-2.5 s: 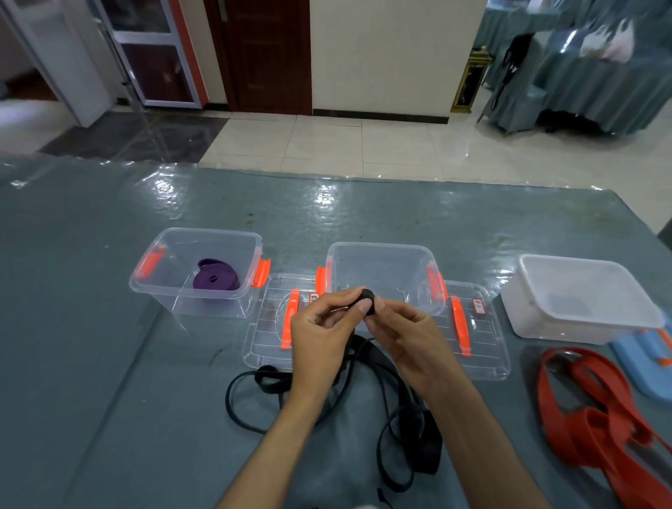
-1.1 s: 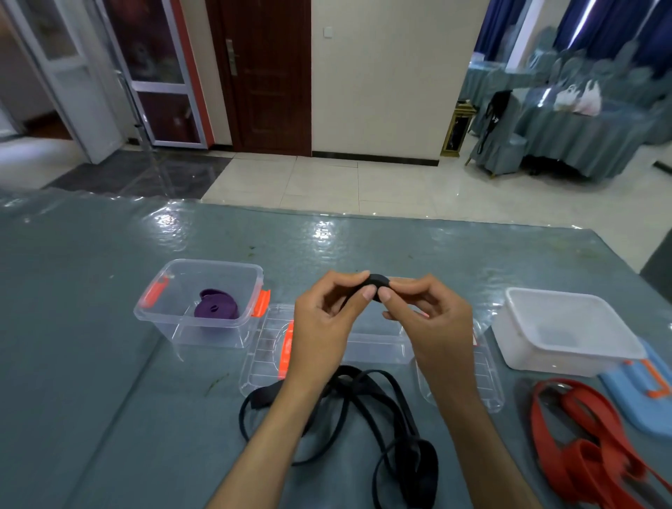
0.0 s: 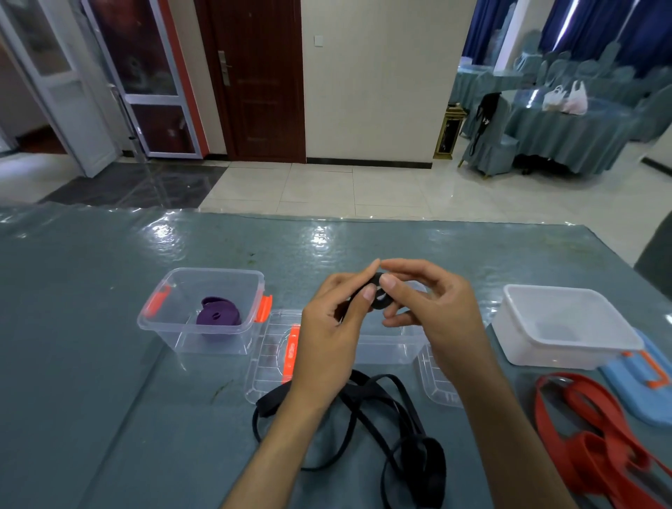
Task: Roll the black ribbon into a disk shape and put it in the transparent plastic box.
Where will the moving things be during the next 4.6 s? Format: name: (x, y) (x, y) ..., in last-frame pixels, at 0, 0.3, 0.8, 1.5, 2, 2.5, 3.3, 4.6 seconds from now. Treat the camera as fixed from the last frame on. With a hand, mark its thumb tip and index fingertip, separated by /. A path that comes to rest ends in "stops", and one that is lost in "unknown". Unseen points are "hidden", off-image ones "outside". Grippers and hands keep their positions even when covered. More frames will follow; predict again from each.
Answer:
black ribbon: (378, 292) (376, 277) (396, 228) (382, 212) (379, 215) (394, 191) (393, 222) (385, 244)
left hand: (367, 288)/(374, 259) (373, 288)/(368, 262) (380, 232)/(381, 211) (369, 215)/(368, 191) (369, 216)/(359, 193) (380, 180)/(373, 167) (379, 230)/(373, 201) (369, 254)/(365, 230)
right hand: (386, 277)/(384, 263) (392, 267)/(385, 256) (405, 231)/(414, 226) (391, 219)/(399, 214) (390, 211)/(401, 216) (412, 182)/(426, 194) (412, 221)/(418, 203) (401, 230)/(408, 214)

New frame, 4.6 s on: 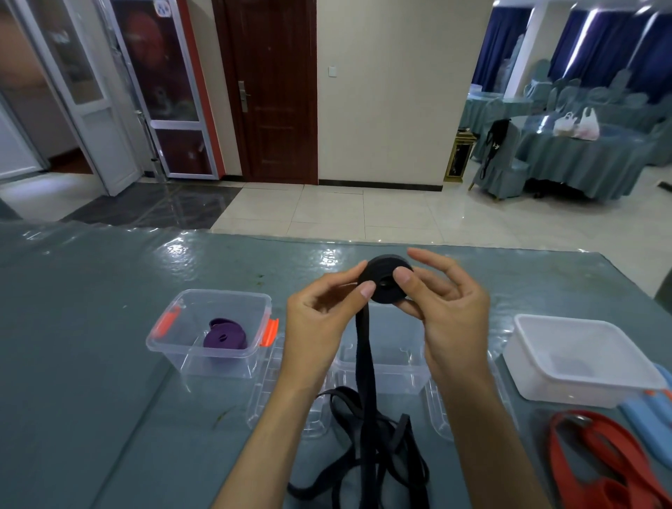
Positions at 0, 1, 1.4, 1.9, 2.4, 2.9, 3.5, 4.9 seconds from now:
black ribbon: (385, 279) (382, 267) (388, 265) (376, 278) (376, 283) (360, 291) (359, 293) (364, 287)
left hand: (370, 288)/(367, 265) (365, 259)/(362, 232) (368, 260)/(365, 235) (357, 264)/(354, 252) (355, 279)/(354, 261) (342, 282)/(341, 259) (340, 277)/(336, 263) (340, 277)/(340, 249)
right hand: (400, 267)/(408, 251) (394, 264)/(418, 269) (401, 266)/(419, 264) (392, 273)/(414, 282) (390, 268)/(405, 261) (367, 286)/(387, 271) (363, 289)/(394, 283) (371, 289)/(393, 270)

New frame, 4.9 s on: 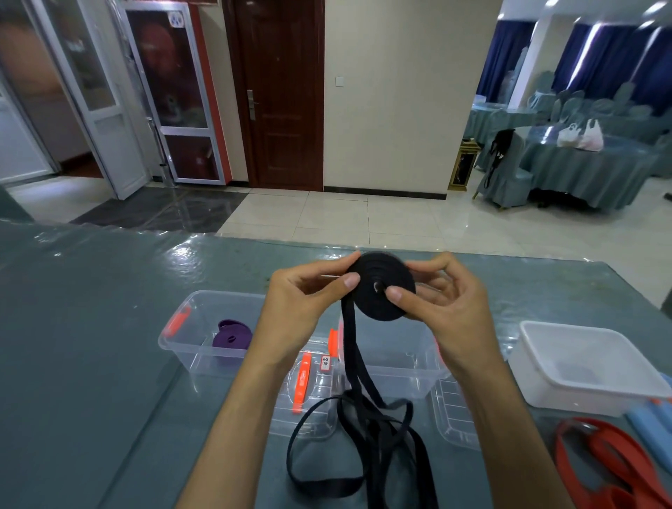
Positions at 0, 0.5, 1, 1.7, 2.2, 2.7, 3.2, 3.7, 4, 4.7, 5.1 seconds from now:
black ribbon: (380, 285) (371, 308) (386, 291) (380, 297) (388, 299) (393, 305) (384, 314) (377, 313) (379, 320) (386, 311) (387, 317)
left hand: (357, 275)/(357, 249) (355, 286)/(347, 272) (368, 273)/(363, 259) (358, 273)/(355, 262) (366, 285)/(363, 268) (366, 303)/(365, 278) (363, 302)/(358, 284) (360, 296)/(355, 280) (357, 306)/(356, 286) (357, 304)/(358, 282) (359, 306)/(351, 297)
right hand: (386, 288)/(407, 270) (381, 306)/(408, 296) (397, 282)/(424, 275) (390, 294)/(418, 286) (394, 287)/(414, 264) (400, 291)/(415, 275) (389, 304)/(407, 289) (388, 308)/(409, 293) (386, 310)/(408, 297) (389, 303)/(405, 280) (386, 310)/(398, 276)

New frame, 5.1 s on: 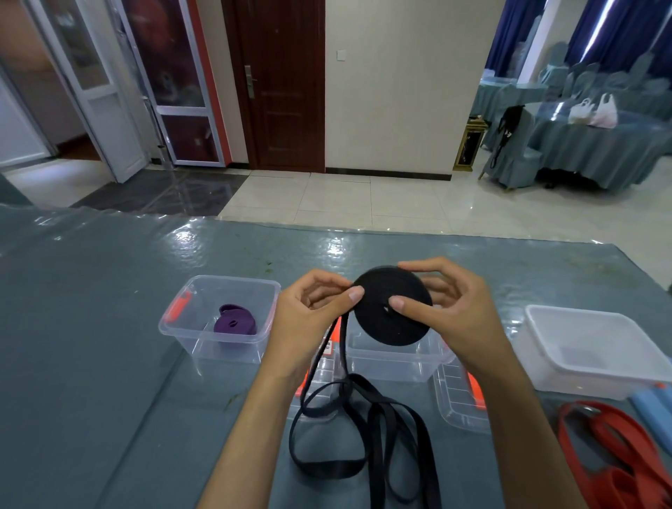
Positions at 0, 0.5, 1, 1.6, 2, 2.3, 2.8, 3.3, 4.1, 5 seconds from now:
black ribbon: (391, 305) (400, 294) (394, 300) (390, 305) (388, 304) (388, 307) (383, 316) (378, 316) (394, 289) (394, 301)
left hand: (361, 293)/(352, 284) (365, 289)/(367, 268) (362, 295)/(363, 277) (357, 291)/(358, 269) (354, 289)/(353, 274) (350, 300)/(349, 289) (352, 299)/(350, 284) (350, 299)/(339, 291) (364, 304)/(351, 290) (374, 301)/(365, 290)
right hand: (390, 298)/(402, 262) (404, 292)/(422, 258) (393, 300)/(415, 265) (395, 303)/(422, 272) (393, 303)/(421, 276) (389, 308)/(413, 272) (379, 316)/(396, 276) (373, 314)/(390, 272) (396, 286)/(430, 280) (412, 300)/(422, 289)

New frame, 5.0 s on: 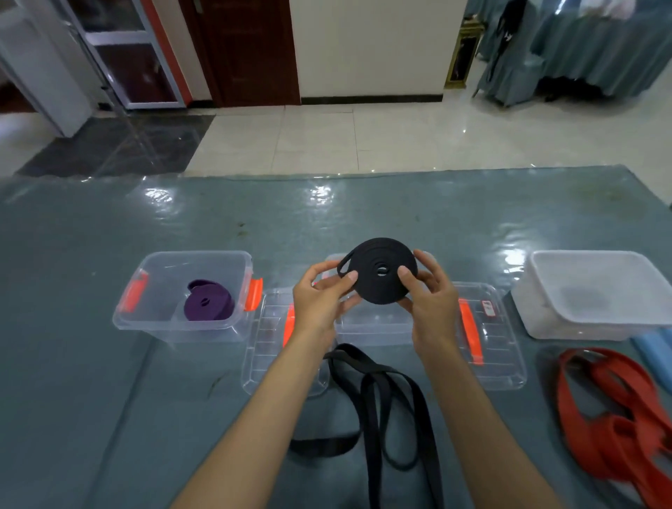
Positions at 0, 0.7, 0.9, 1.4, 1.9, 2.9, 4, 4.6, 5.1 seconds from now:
black ribbon: (380, 271) (384, 295) (379, 301) (377, 307) (381, 303) (384, 317) stops
black ribbon: (371, 404) (371, 404) (371, 404) (371, 404) (371, 404) (374, 415) (374, 455) (376, 423) (375, 407)
left hand: (355, 277)/(343, 264) (368, 296)/(363, 285) (364, 301)/(359, 292) (364, 302)/(358, 296) (370, 290)/(360, 286) (289, 448)/(284, 441) (332, 400)/(342, 391) (372, 380)/(356, 352) (395, 350)/(384, 327)
right hand: (401, 271)/(413, 255) (401, 299)/(405, 306) (394, 302)/(400, 308) (388, 307)/(399, 311) (405, 293)/(403, 284) (422, 482)/(424, 449) (349, 414)/(347, 386) (388, 367)/(390, 346) (392, 325)/(396, 317)

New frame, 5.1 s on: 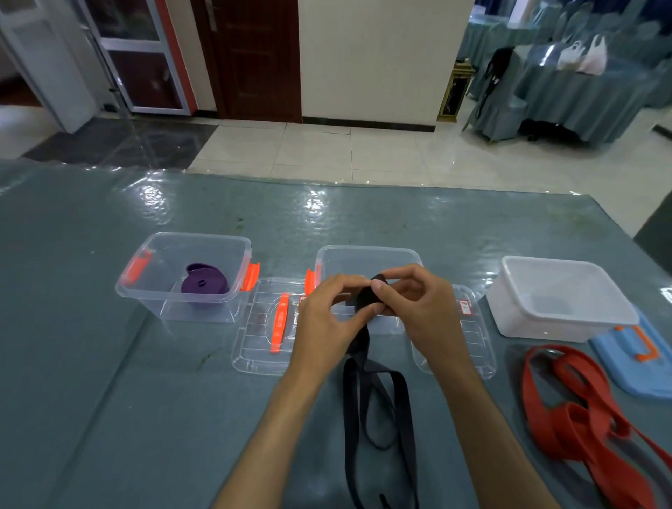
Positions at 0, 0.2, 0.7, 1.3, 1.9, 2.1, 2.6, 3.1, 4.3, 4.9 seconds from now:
black ribbon: (359, 362) (357, 351) (357, 343) (362, 353) (368, 338) (359, 332) (353, 330) (352, 338) (365, 225) (366, 241)
left hand: (380, 303)/(372, 281) (378, 302)/(372, 278) (373, 279)/(360, 259) (375, 297)/(369, 271) (369, 262)/(372, 243) (374, 260)/(374, 230) (357, 260)/(352, 249) (355, 251)/(364, 226) (355, 216)/(353, 196) (349, 243)/(343, 228)
right hand: (378, 283)/(382, 278) (379, 279)/(380, 276) (379, 258)/(371, 259) (380, 275)/(367, 300) (384, 265)/(380, 247) (389, 255)/(386, 236) (372, 262)/(376, 249) (368, 263)/(370, 262) (382, 217)/(379, 212) (364, 255)/(377, 215)

